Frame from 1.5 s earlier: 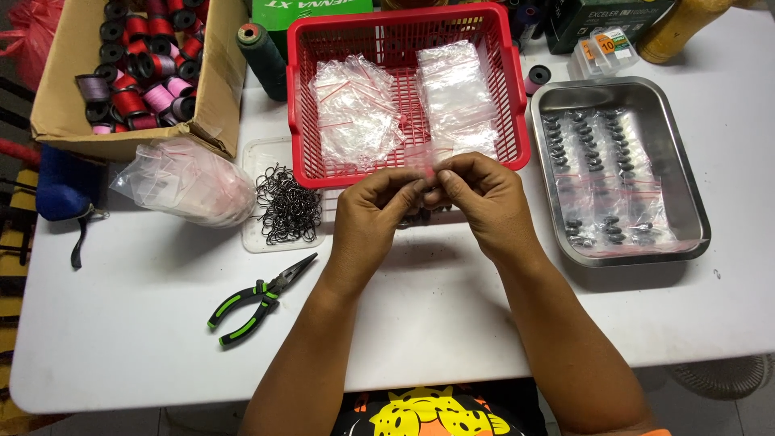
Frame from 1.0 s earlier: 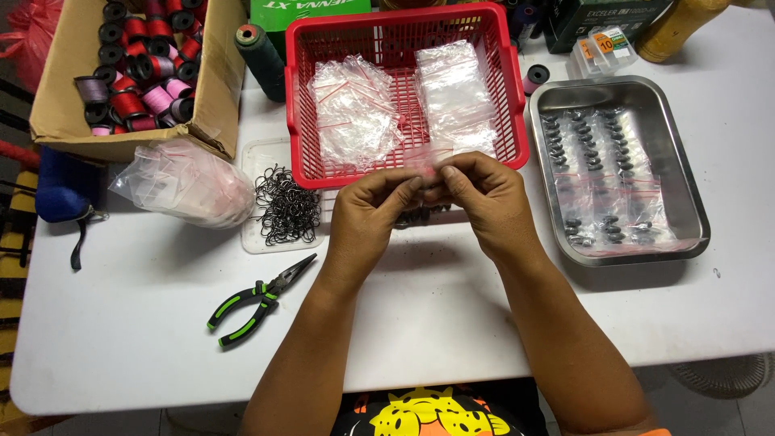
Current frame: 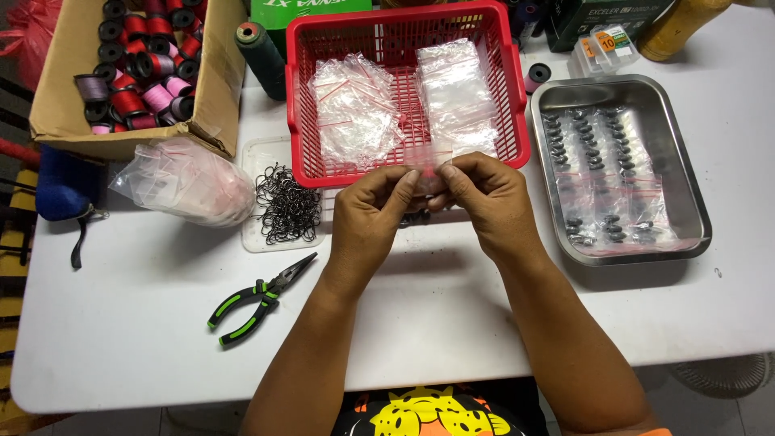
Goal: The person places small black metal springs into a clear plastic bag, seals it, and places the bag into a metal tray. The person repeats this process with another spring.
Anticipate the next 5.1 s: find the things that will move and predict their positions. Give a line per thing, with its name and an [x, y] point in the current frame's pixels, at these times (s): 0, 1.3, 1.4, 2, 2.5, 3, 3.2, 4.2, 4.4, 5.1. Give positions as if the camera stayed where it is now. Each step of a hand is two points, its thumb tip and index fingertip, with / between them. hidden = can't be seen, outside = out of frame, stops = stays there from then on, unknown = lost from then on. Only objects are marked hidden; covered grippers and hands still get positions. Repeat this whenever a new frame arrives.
small clear zip bag with black pieces: [427, 171] [429, 174] [428, 176] [426, 177] [428, 177] [428, 182] stops
left hand: [417, 173]/[423, 170] [426, 182]/[428, 174] [421, 178]/[425, 173] [416, 171]/[423, 172] [421, 176]/[427, 172] [427, 180]/[433, 173] [431, 181]/[437, 174] [425, 180]/[431, 174] [423, 180]/[429, 175] [418, 176]/[424, 171]
right hand: [444, 167]/[437, 170] [438, 174]/[436, 168] [442, 170]/[438, 166] [444, 163]/[437, 162] [443, 168]/[439, 161] [434, 175]/[432, 166] stops

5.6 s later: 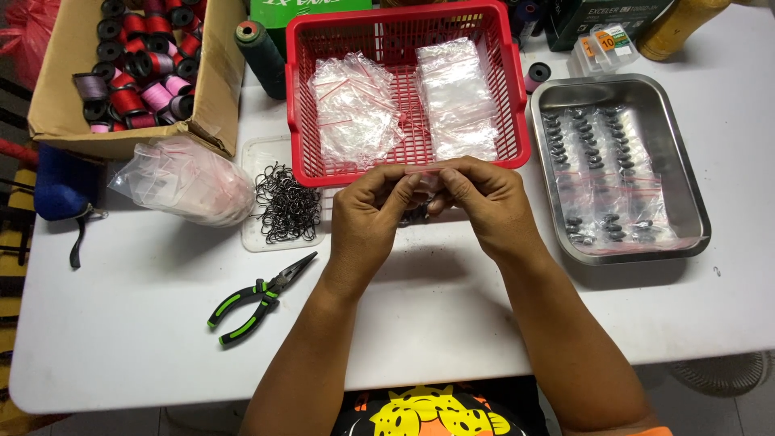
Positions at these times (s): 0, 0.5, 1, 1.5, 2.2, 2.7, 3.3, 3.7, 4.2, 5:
left hand: [417, 173]/[424, 168] [416, 171]/[423, 169] [420, 173]/[426, 169] [426, 178]/[432, 172] [429, 183]/[424, 175] [437, 187]/[425, 153] [410, 171]/[422, 159] [417, 173]/[429, 163] [422, 175]/[432, 163] [428, 181]/[432, 171]
right hand: [440, 172]/[427, 168] [445, 172]/[429, 165] [442, 175]/[429, 166] [438, 177]/[429, 167] [450, 164]/[445, 158] [445, 171]/[431, 160] [463, 164]/[447, 150] [440, 173]/[433, 165] [437, 177]/[434, 171] [434, 178]/[432, 173]

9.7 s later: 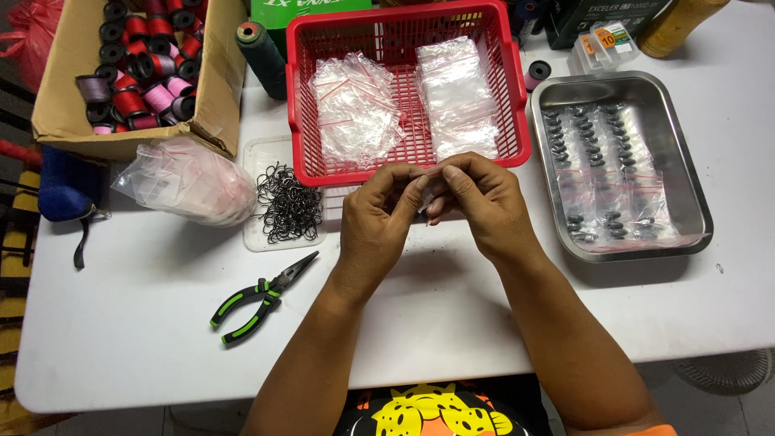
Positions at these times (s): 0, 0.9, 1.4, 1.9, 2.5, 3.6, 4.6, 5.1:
right hand: [446, 169]/[430, 172] [437, 178]/[433, 174] [437, 178]/[429, 175] [442, 178]/[422, 169] [456, 170]/[444, 160] [436, 173]/[440, 164] [435, 179]/[429, 178] [443, 174]/[427, 173]

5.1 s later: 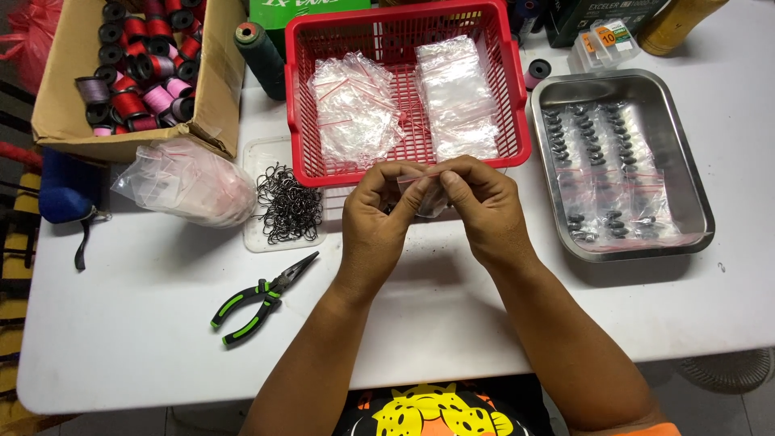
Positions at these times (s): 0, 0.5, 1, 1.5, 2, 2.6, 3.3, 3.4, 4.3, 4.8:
small clear zip bag with black pieces: [427, 194] [428, 194] [430, 193] [435, 191] [443, 187] [451, 181] [447, 178] [445, 177] [444, 179] [492, 150]
left hand: [432, 182]/[429, 176] [424, 178]/[426, 174] [412, 170]/[431, 165] [418, 174]/[432, 165] [426, 179]/[432, 164] [440, 194]/[446, 178] [427, 186]/[434, 179] [424, 184]/[431, 174] [490, 237]/[462, 253] [529, 284]/[495, 295]
right hand: [443, 174]/[427, 173] [438, 177]/[427, 172] [452, 166]/[430, 165] [413, 200]/[407, 190] [418, 195]/[416, 189] [441, 180]/[439, 179] [433, 175]/[439, 181] [429, 177]/[430, 179] [459, 165]/[449, 168] [459, 159]/[473, 168]

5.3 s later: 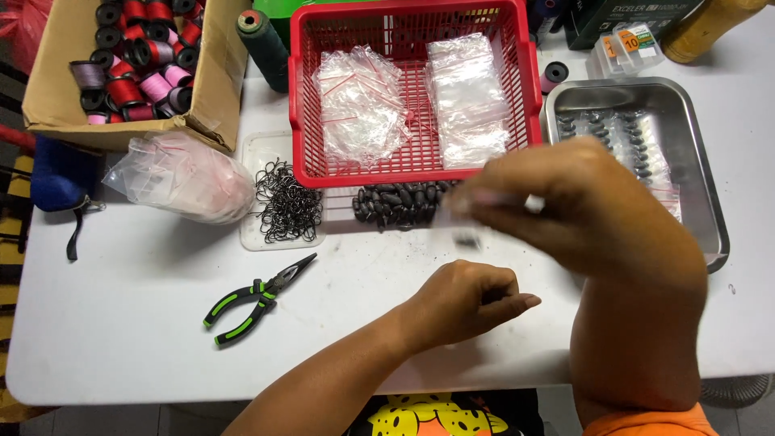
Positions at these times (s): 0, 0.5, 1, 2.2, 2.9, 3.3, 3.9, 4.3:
small clear zip bag with black pieces: [466, 219] [490, 166] [460, 245] [492, 169] [504, 146] [463, 187] [450, 205] [442, 208]
left hand: [532, 300]/[497, 310] [534, 301]/[496, 312] [531, 301]/[500, 313] [532, 302]/[498, 313] [478, 229]/[455, 257] [402, 189]/[429, 181] [464, 222]/[465, 229] [457, 218]/[464, 208]
right hand: [464, 214]/[458, 211] [462, 177]/[489, 194] [460, 245]/[446, 233] [470, 172]/[478, 176] [475, 150]/[482, 154] [467, 188]/[462, 184] [446, 214]/[444, 210] [448, 214]/[442, 206]

